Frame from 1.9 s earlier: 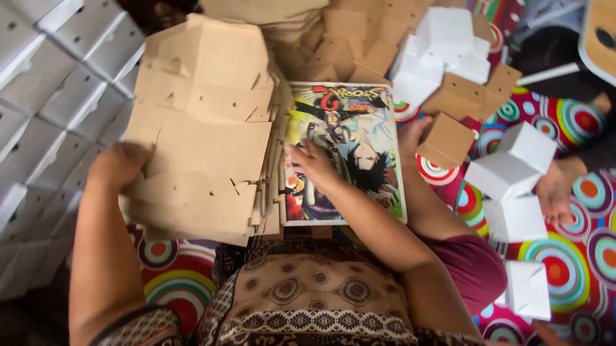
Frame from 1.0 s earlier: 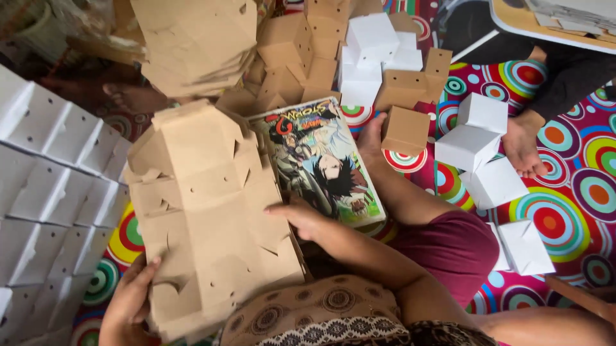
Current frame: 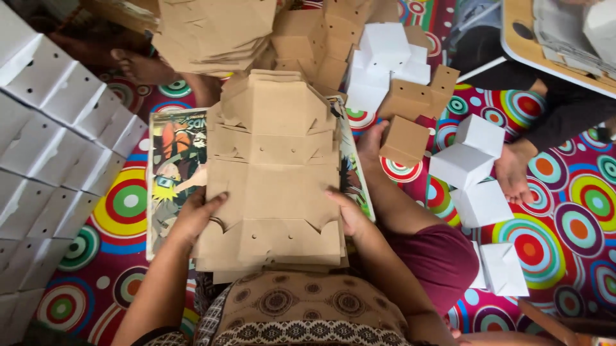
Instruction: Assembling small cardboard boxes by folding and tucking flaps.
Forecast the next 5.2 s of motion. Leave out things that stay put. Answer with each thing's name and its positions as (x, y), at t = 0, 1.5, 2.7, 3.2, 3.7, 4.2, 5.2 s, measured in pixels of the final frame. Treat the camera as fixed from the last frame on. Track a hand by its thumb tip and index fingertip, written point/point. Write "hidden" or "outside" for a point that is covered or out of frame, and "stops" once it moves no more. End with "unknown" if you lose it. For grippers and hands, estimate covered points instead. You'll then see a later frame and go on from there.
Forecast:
stack of flat brown box blanks: (274, 178) (281, 174) (474, 215) outside outside outside outside
anime-printed lap table: (183, 173) (183, 173) (183, 173) (251, 168) (249, 167) stops
left hand: (229, 196)/(218, 190) (223, 194)/(219, 188) (406, 127)/(408, 129) (392, 198)/(396, 190) (377, 199)/(379, 193) (375, 197)/(378, 191) (373, 201)/(377, 196)
right hand: (327, 189)/(319, 191) (335, 189)/(320, 192) (521, 266)/(524, 248) outside (416, 116)/(382, 112) (410, 115)/(380, 110) (394, 119)/(381, 114)

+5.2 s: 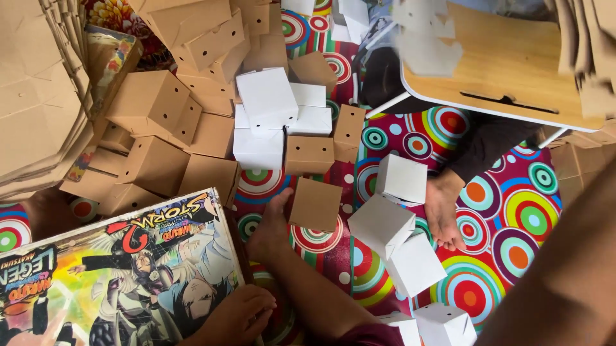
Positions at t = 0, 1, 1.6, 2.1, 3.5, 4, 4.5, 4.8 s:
stack of flat brown box blanks: (589, 48) (544, 103) stops
anime-printed lap table: (116, 284) outside outside (108, 340) outside outside (128, 317) (117, 328)
left hand: (269, 314)/(273, 305) (248, 331)/(256, 323) outside outside outside outside outside outside
right hand: (277, 199)/(267, 188) (289, 298)/(284, 264) outside outside outside/(194, 308) unknown

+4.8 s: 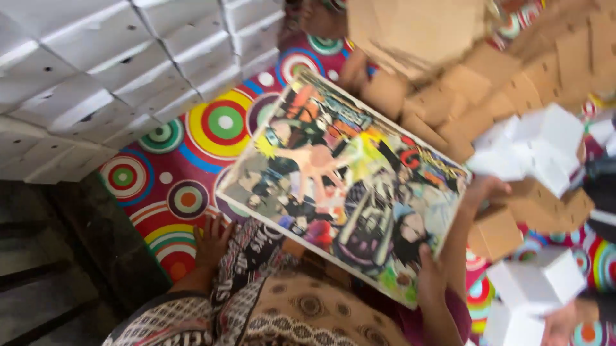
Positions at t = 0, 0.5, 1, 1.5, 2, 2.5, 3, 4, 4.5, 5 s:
small brown cardboard box: (450, 132) (450, 132) (427, 130) (545, 167) (435, 320) (416, 248) (407, 250) (409, 234) (402, 236) (395, 227)
left hand: (226, 233)/(233, 216) (218, 225)/(233, 214) (224, 227)/(231, 218) (177, 192)/(170, 183) (367, 260)/(396, 252) (378, 274)/(395, 209) (377, 268)/(390, 189) (344, 207)/(360, 203) (347, 224)/(359, 210) (348, 227)/(336, 184)
right hand: (426, 250)/(417, 253) (460, 229)/(479, 223) (414, 137)/(419, 131) (544, 185)/(576, 166) (440, 330)/(460, 282) (413, 273)/(445, 256) (391, 258)/(388, 250) (403, 261)/(407, 262) (384, 261)/(397, 251) (376, 262)/(393, 255)

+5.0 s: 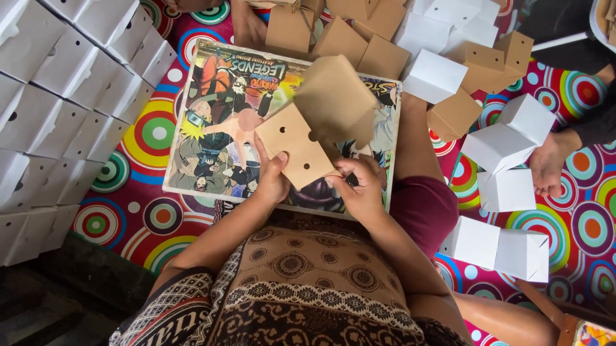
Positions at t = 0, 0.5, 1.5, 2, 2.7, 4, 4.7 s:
small brown cardboard box: (313, 130) (310, 138) (318, 128) (287, 117) (234, 127) (227, 120) (217, 120)
small brown cardboard box: (339, 41) (339, 41) (339, 41) (339, 41) (339, 41) (343, 40) (309, 131)
left hand: (287, 157)/(262, 127) (323, 192)/(277, 156) (293, 148)/(294, 150) (219, 104)/(215, 106) (178, 132)/(161, 98) (239, 194)/(227, 139) (261, 135)/(283, 120)
right hand: (326, 176)/(336, 161) (333, 160)/(336, 153) (352, 155)/(351, 156) (332, 196)/(330, 192) (301, 184)/(292, 162) (356, 38)/(362, 36) (330, 135)/(323, 135)

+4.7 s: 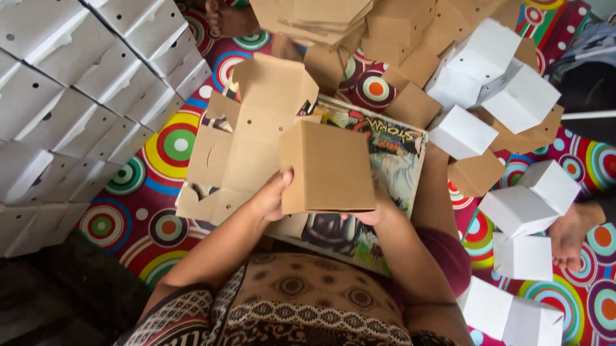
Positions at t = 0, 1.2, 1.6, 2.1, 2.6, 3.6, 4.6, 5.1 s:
small brown cardboard box: (327, 168) (331, 189) (328, 183) (353, 179) (352, 163) (314, 162) (255, 139) (250, 156)
left hand: (283, 169)/(305, 155) (317, 187)/(311, 166) (303, 181)/(316, 179) (306, 173)/(322, 180) (299, 170)/(327, 180) (297, 185)/(305, 164) (211, 151)/(202, 128) (197, 158)/(189, 129)
right hand: (348, 176)/(341, 175) (369, 200)/(361, 192) (363, 201)/(376, 184) (399, 189)/(409, 184) (401, 190)/(405, 181) (363, 193)/(366, 198) (232, 220)/(224, 200) (334, 111)/(340, 102)

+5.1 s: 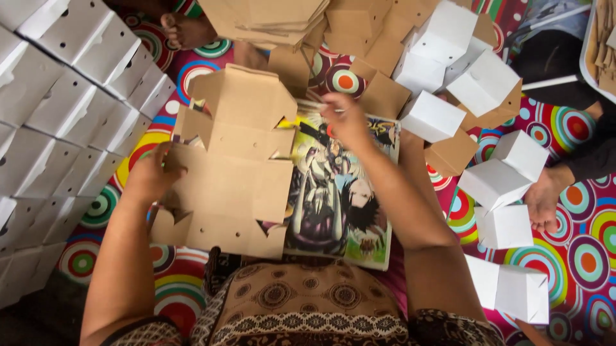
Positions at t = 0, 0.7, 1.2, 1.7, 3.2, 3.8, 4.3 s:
small brown cardboard box: (236, 168) (231, 153) (235, 168) stops
small brown cardboard box: (383, 96) (377, 88) (375, 61) (292, 173) (326, 199) (331, 174) (275, 152)
left hand: (181, 176)/(169, 147) (179, 167)/(166, 138) (166, 155)/(137, 116) (284, 216)/(246, 126) (273, 197)/(316, 202) (270, 198)/(312, 201) (280, 203)/(294, 178)
right hand: (317, 112)/(323, 102) (360, 87)/(401, 83) (379, 72)/(401, 56) (344, 160)/(307, 159) (377, 188)/(377, 194) (380, 200)/(374, 203) (361, 226)/(368, 207)

